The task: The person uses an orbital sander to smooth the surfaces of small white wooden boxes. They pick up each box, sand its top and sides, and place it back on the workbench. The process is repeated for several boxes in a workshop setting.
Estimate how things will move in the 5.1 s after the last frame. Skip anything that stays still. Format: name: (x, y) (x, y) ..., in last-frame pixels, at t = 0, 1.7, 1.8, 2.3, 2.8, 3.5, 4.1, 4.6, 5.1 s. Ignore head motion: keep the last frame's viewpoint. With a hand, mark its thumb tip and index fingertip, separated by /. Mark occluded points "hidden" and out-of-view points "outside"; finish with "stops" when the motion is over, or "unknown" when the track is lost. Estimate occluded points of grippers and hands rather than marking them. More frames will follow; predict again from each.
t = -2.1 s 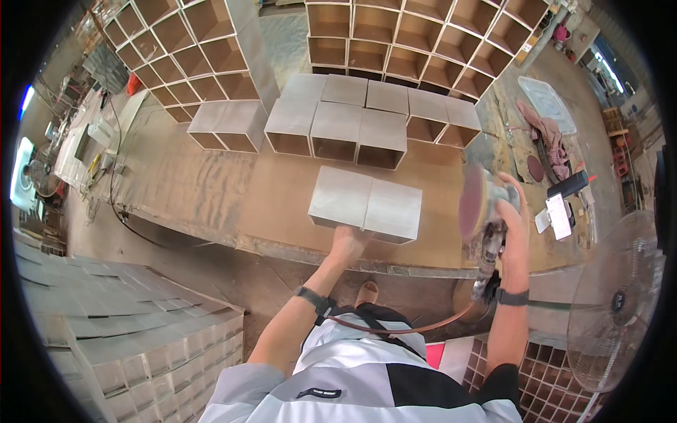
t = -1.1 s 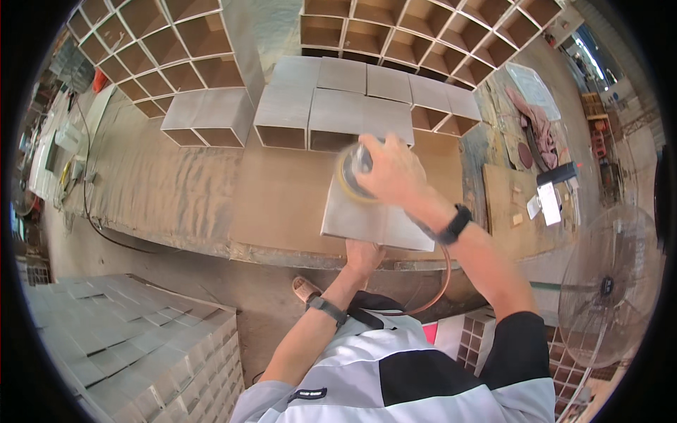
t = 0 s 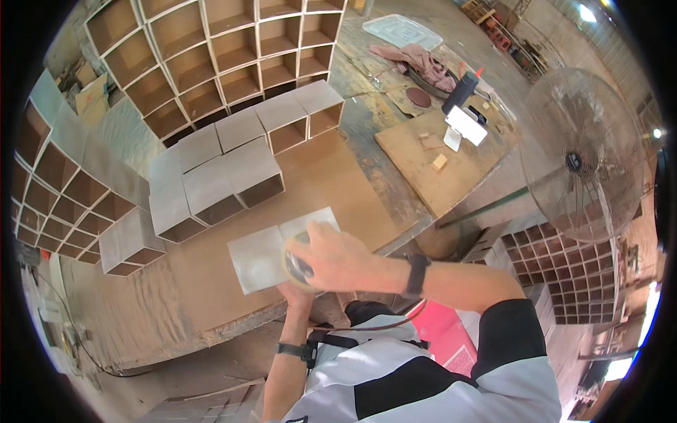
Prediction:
pneumatic orbital sander: (304, 261) (324, 211) (307, 221) (239, 232) (244, 267) (295, 264) (299, 275) (422, 182) (405, 189)
pair of small white wooden boxes: (284, 250) (279, 251) (279, 252) (290, 258) (287, 246) (278, 253) (279, 250) (275, 252) (224, 283)
left hand: (304, 262)/(295, 248) (287, 276)/(274, 271) (289, 272)/(271, 264) (303, 268)/(295, 253) (302, 262)/(289, 249) (292, 271)/(285, 258) (287, 270)/(285, 259) (277, 275)/(277, 264) (240, 305)/(230, 291)
right hand: (308, 253)/(297, 229) (332, 213)/(325, 171) (314, 221)/(304, 179) (239, 233)/(229, 212) (250, 272)/(239, 253) (293, 264)/(291, 246) (299, 282)/(292, 259) (439, 177)/(434, 168) (423, 191)/(405, 184)

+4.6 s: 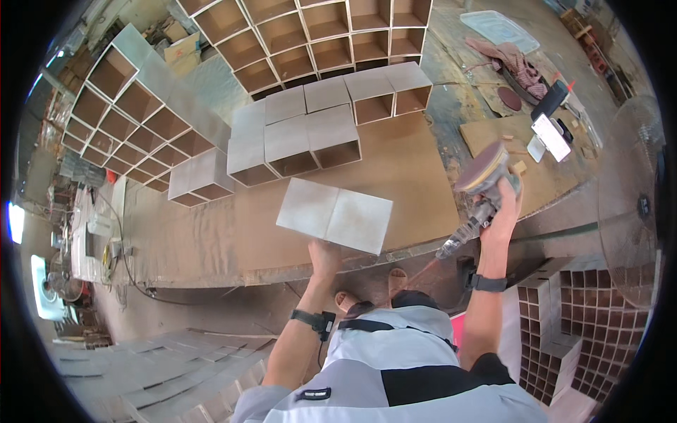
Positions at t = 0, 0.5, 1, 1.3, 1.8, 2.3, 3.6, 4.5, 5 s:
pneumatic orbital sander: (490, 180) (474, 185) (438, 172) (434, 182) (431, 222) (414, 235) (495, 213) (319, 185) (334, 227)
pair of small white wooden boxes: (334, 216) (275, 230) (206, 282) (161, 247) (170, 199) (172, 199) (159, 196) stops
pair of small white wooden boxes: (312, 141) (312, 141) (312, 141) (312, 141) (312, 141) (312, 141) (329, 181) (369, 212) (361, 214)
left hand: (331, 239)/(334, 229) (286, 255)/(280, 241) (204, 298)/(201, 290) (164, 260)/(165, 254) (169, 205)/(170, 203) (177, 215)/(178, 208) (332, 202)/(330, 203) (387, 233)/(379, 212) (386, 236)/(377, 212)
right hand: (507, 177)/(505, 168) (491, 191)/(476, 180) (452, 174)/(439, 170) (445, 185)/(433, 180) (441, 227)/(430, 219) (434, 241)/(416, 232) (514, 210)/(500, 205) (327, 187)/(315, 161) (344, 226)/(337, 201)

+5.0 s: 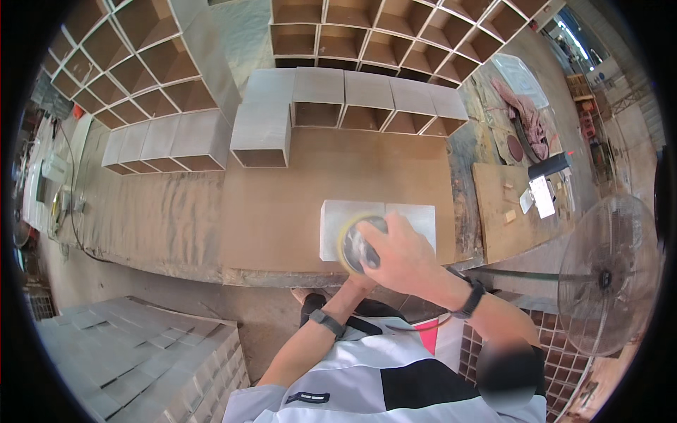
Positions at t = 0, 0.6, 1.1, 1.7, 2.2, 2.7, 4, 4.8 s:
pneumatic orbital sander: (362, 244) (407, 244) (459, 203) (487, 241) (463, 215) (337, 217) (419, 218) (488, 263)
pair of small white wooden boxes: (381, 231) (374, 231) (370, 223) (376, 194) (365, 217) (370, 219) (362, 219) (358, 210)
left hand: (391, 253)/(387, 227) (383, 245)/(383, 231) (376, 248)/(376, 234) (374, 225)/(376, 220) (351, 248)/(343, 246) (371, 238)/(361, 212) (357, 242)/(361, 230) (364, 239)/(349, 216)
right hand: (372, 246)/(372, 218) (409, 255)/(411, 226) (459, 205)/(469, 179) (491, 245)/(505, 231) (464, 221)/(481, 187) (345, 219)/(343, 193) (423, 217)/(429, 191) (502, 268)/(488, 261)

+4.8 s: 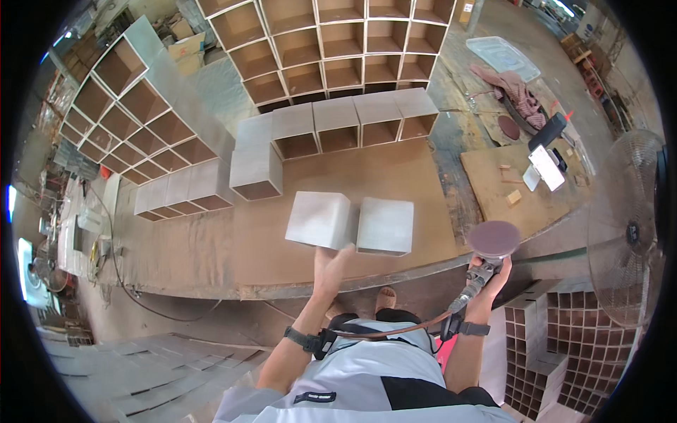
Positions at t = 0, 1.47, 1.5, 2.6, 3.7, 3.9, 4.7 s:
pneumatic orbital sander: (491, 251) (491, 238) (491, 237) (314, 195) (366, 213) (363, 228) (466, 212)
pair of small white wooden boxes: (352, 223) (344, 215) (344, 215) (362, 213) (351, 217) (353, 217) (344, 202)
left hand: (351, 246)/(339, 229) (403, 232)/(398, 244) (404, 233)/(398, 245) (368, 237)/(361, 218) (359, 234)/(354, 222) (358, 234)/(356, 222) (348, 229)/(354, 227)
right hand: (508, 253)/(492, 249) (510, 235)/(493, 231) (509, 234)/(493, 230) (315, 197)/(310, 172) (369, 215)/(366, 191) (369, 222)/(368, 195) (468, 214)/(482, 191)

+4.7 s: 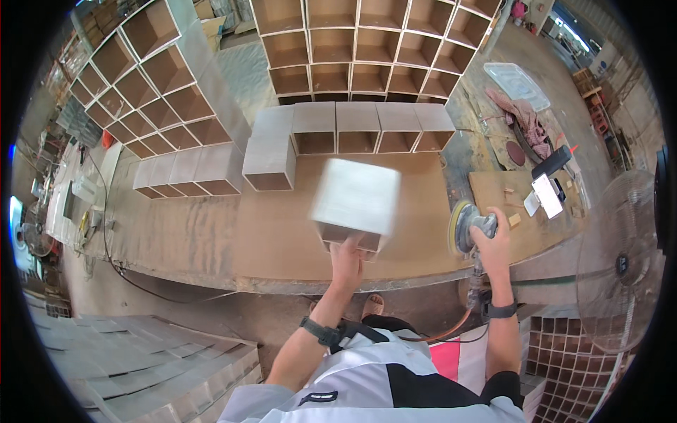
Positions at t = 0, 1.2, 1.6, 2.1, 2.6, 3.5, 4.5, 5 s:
pneumatic orbital sander: (472, 228) (294, 199) (290, 229) (358, 212) (336, 257) (501, 213) (473, 250) (473, 251)
pair of small white wooden boxes: (355, 205) (334, 234) (323, 229) (327, 231) (325, 232) (269, 238) (153, 166) (142, 163)
left hand: (356, 233)/(362, 231) (343, 255)/(342, 240) (343, 249)/(335, 232) (338, 251)/(336, 238) (333, 250)/(330, 240) (274, 258)/(273, 253) (151, 181)/(153, 179) (169, 198)/(163, 192)
right hand: (474, 230)/(489, 210) (294, 198)/(293, 178) (295, 234)/(292, 215) (359, 223)/(357, 199) (342, 262)/(336, 245) (514, 215)/(500, 209) (479, 263)/(466, 243) (484, 266)/(476, 249)

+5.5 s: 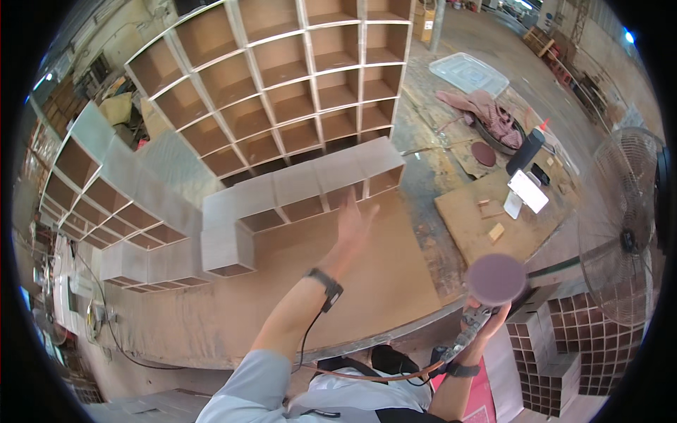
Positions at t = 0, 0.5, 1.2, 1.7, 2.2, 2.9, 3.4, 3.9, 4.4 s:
pneumatic orbital sander: (493, 290) (514, 291) (424, 299) (323, 294) (307, 299) (390, 268) (379, 298) (482, 245) (477, 277)
pair of small white wooden boxes: (360, 171) (369, 198) (373, 269) (344, 289) (357, 293) (360, 290) (354, 289) (350, 286) (338, 277)
left hand: (374, 204)/(354, 194) (372, 221)/(367, 218) (393, 285)/(389, 286) (379, 299)/(365, 278) (378, 299)/(362, 281) (376, 311)/(369, 289) (369, 307)/(365, 292) (359, 307)/(352, 296) (341, 300)/(349, 290)
right hand: (506, 297)/(495, 284) (513, 283)/(506, 277) (357, 251)/(355, 220) (333, 302)/(320, 270) (316, 299)/(308, 272) (389, 274)/(391, 243) (384, 302)/(382, 279) (490, 246)/(501, 231) (497, 274)/(482, 270)

